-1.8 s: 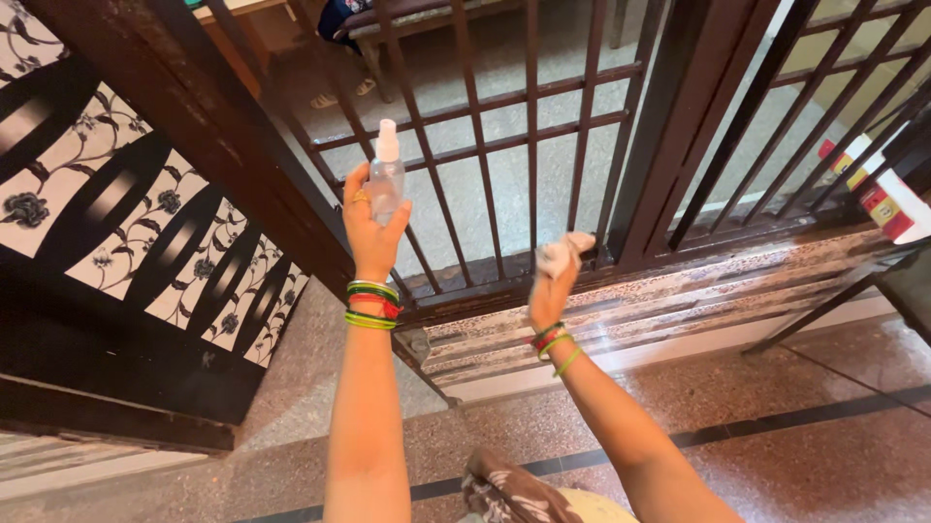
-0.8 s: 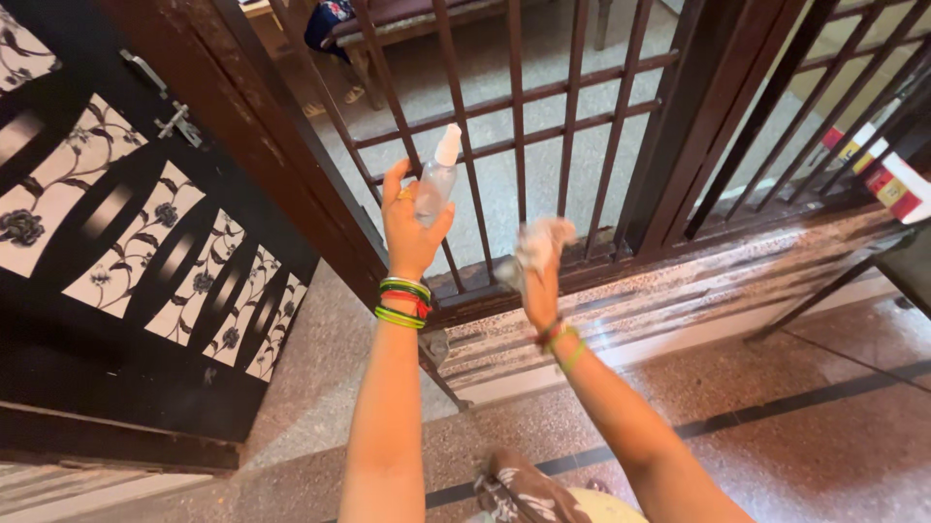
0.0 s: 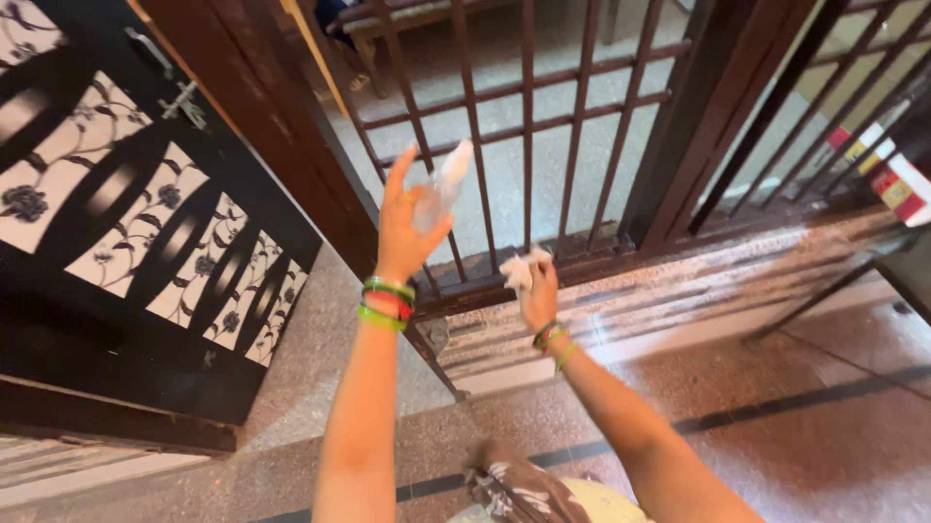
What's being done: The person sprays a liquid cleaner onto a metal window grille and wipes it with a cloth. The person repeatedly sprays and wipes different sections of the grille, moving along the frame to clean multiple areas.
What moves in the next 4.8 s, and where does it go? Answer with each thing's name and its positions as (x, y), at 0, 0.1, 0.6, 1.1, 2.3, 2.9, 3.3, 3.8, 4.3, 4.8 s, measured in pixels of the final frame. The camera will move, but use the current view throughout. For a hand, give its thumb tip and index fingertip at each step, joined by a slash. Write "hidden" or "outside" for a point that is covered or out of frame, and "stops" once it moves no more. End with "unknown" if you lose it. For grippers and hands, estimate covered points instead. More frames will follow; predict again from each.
small clear spray bottle: (444, 186) (417, 219) (347, 256) (399, 294) (504, 193) stops
off-white cleaning cloth: (524, 269) (518, 273) (478, 228) (476, 315) (309, 145) (384, 284) (317, 174) (374, 258) (408, 316) (392, 184)
left hand: (447, 218)/(435, 190) (432, 242)/(418, 203) (367, 270)/(367, 248) (410, 315)/(414, 279) (345, 153)/(304, 121) (415, 282)/(408, 267) (363, 185)/(339, 150) (403, 258)/(378, 245) (422, 323)/(392, 309) (405, 199)/(386, 173)
right hand: (524, 275)/(520, 260) (514, 284)/(512, 260) (490, 238)/(483, 201) (484, 326)/(486, 306) (488, 208)/(508, 186) (486, 191)/(511, 179) stops

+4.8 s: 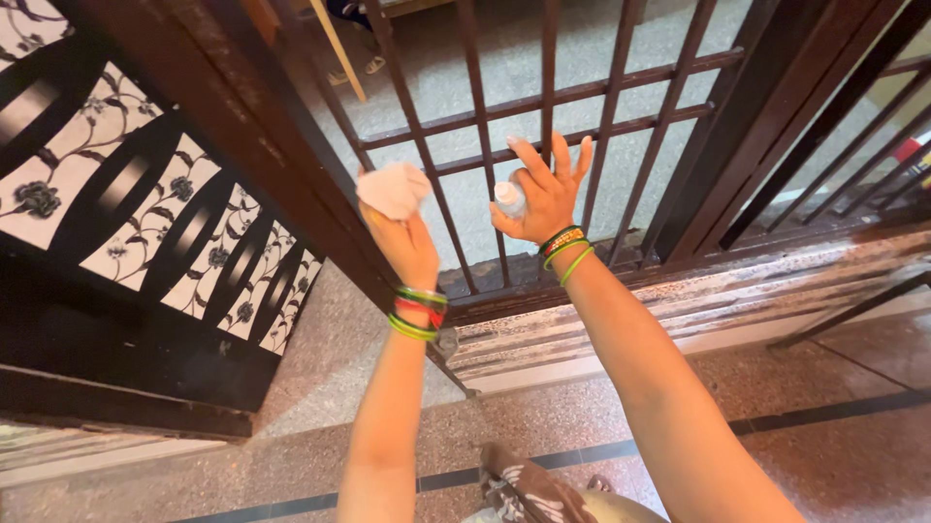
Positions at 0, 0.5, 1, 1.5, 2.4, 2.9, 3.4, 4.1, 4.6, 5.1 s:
small clear spray bottle: (511, 199) (511, 201) (510, 199) (512, 202) (555, 202) (626, 162) (619, 167) (617, 168) (617, 173) (626, 173)
off-white cleaning cloth: (393, 190) (403, 225) (435, 285) (436, 196) (473, 287) (493, 203) (502, 279) (542, 196) (528, 283) (570, 155)
left hand: (407, 207)/(386, 179) (420, 230)/(408, 207) (445, 286)/(427, 265) (449, 200)/(452, 186) (479, 294)/(484, 273) (504, 199)/(505, 187) (509, 279)/(505, 272) (552, 194)/(553, 186) (540, 280)/(530, 264) (596, 161)/(595, 152)
right hand: (491, 199)/(520, 189) (492, 198)/(521, 190) (495, 199)/(522, 191) (493, 203)/(521, 192) (531, 211)/(550, 171) (608, 175)/(637, 147) (602, 176)/(630, 152) (602, 178)/(630, 151) (602, 192)/(619, 157) (610, 190)/(616, 147)

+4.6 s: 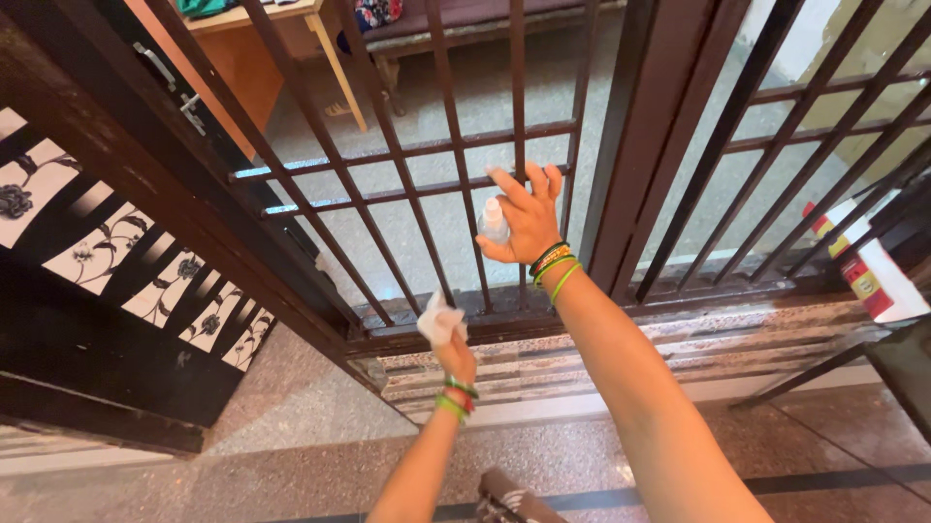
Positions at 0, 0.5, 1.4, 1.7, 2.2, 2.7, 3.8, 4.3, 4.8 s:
small clear spray bottle: (495, 222) (499, 223) (541, 299) (507, 313) (423, 344) (450, 364) (485, 382) (563, 368) (461, 406)
off-white cleaning cloth: (441, 320) (456, 202) (446, 352) (380, 379) (342, 414) (341, 411) (369, 397) (377, 393) (363, 395)
left hand: (452, 317)/(445, 301) (478, 210)/(483, 201) (449, 357)/(450, 342) (382, 371)/(377, 360) (340, 405)/(335, 389) (338, 401)/(336, 382) (369, 389)/(366, 371) (377, 385)/(372, 365) (368, 390)/(339, 371)
right hand: (478, 239)/(499, 208) (481, 238)/(492, 199) (523, 293)/(560, 258) (492, 304)/(514, 269) (407, 333)/(428, 301) (439, 353)/(460, 335) (468, 379)/(478, 364) (545, 353)/(569, 344) (452, 405)/(455, 391)

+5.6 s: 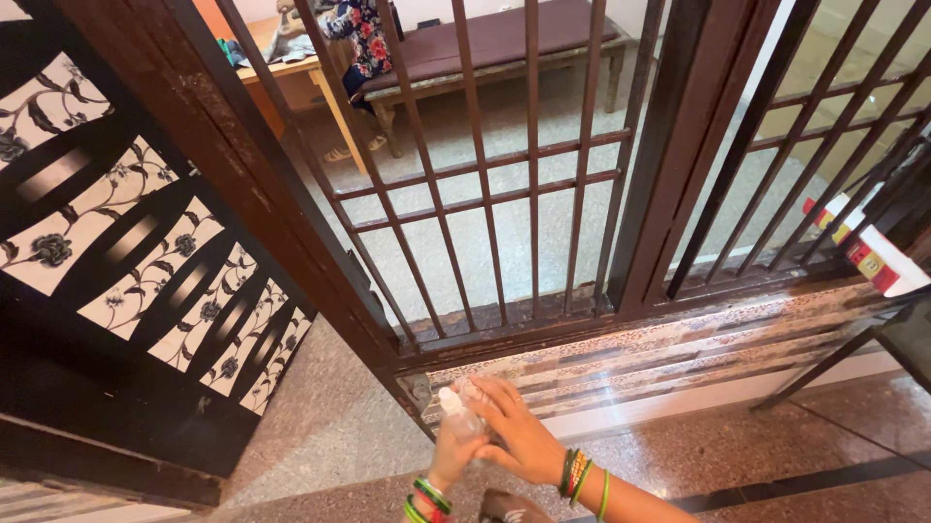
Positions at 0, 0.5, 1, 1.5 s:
small clear spray bottle: (460, 414) (412, 383) (375, 339) (360, 195)
off-white cleaning cloth: (468, 392) (556, 254) (523, 276) (511, 284)
left hand: (481, 432)/(469, 392) (451, 390)/(438, 382) (419, 350)/(399, 329) (409, 223)/(378, 192)
right hand: (476, 454)/(468, 399) (573, 262)/(582, 232) (539, 284)/(537, 262) (531, 279)/(542, 256)

